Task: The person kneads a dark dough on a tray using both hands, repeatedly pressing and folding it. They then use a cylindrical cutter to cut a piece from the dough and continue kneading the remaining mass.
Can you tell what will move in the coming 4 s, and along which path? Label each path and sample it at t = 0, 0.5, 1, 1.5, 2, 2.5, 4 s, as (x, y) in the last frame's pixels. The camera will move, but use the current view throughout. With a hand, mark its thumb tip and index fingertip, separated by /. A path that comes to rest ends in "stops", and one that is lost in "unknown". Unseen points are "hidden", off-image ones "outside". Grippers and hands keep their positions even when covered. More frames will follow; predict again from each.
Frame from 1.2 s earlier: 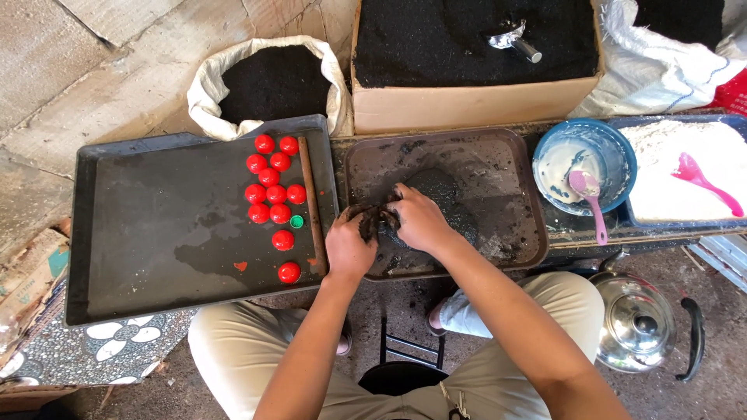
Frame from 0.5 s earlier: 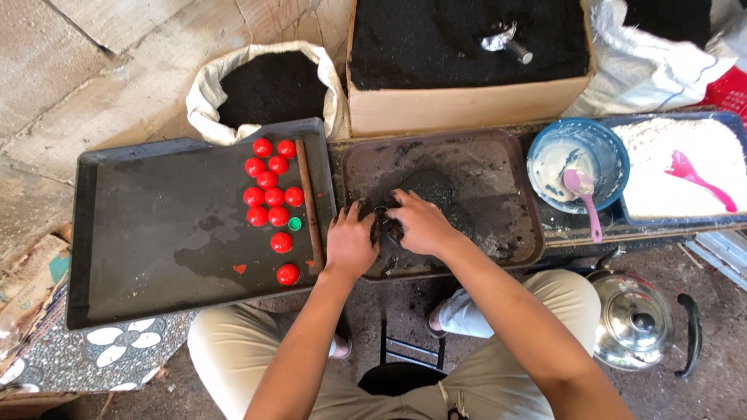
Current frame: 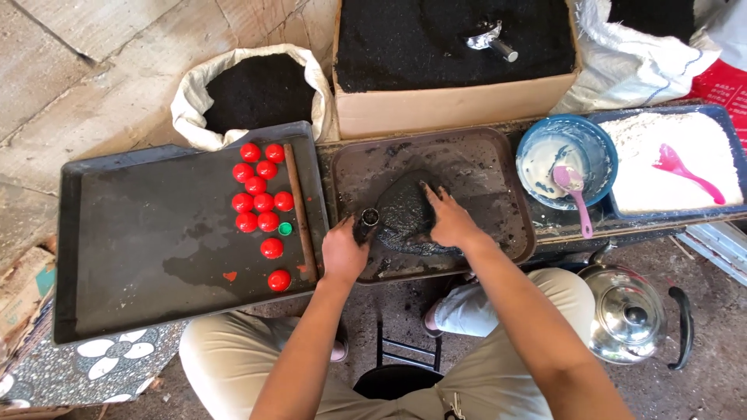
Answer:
left hand: (367, 237)/(356, 213) (369, 240)/(354, 218) (367, 239)/(358, 219) (369, 239)/(362, 220) (367, 240)/(360, 219) (370, 243)/(363, 220) (440, 209)/(440, 206)
right hand: (438, 233)/(425, 187) (463, 245)/(455, 201) (450, 248)/(444, 217) (448, 248)/(441, 227) (456, 217)/(457, 205) (472, 253)/(451, 232) (459, 213)/(450, 209)

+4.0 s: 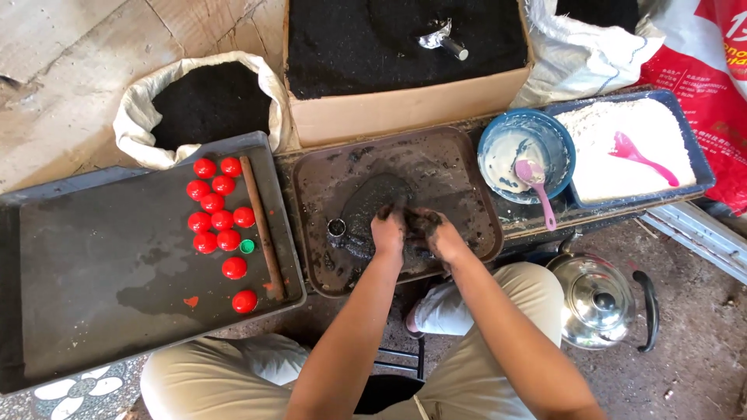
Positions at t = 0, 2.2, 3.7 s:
left hand: (401, 215)/(402, 211) (398, 203)/(403, 193) (388, 227)/(391, 210)
right hand: (421, 216)/(413, 213) (417, 215)/(406, 199) (398, 225)/(386, 192)

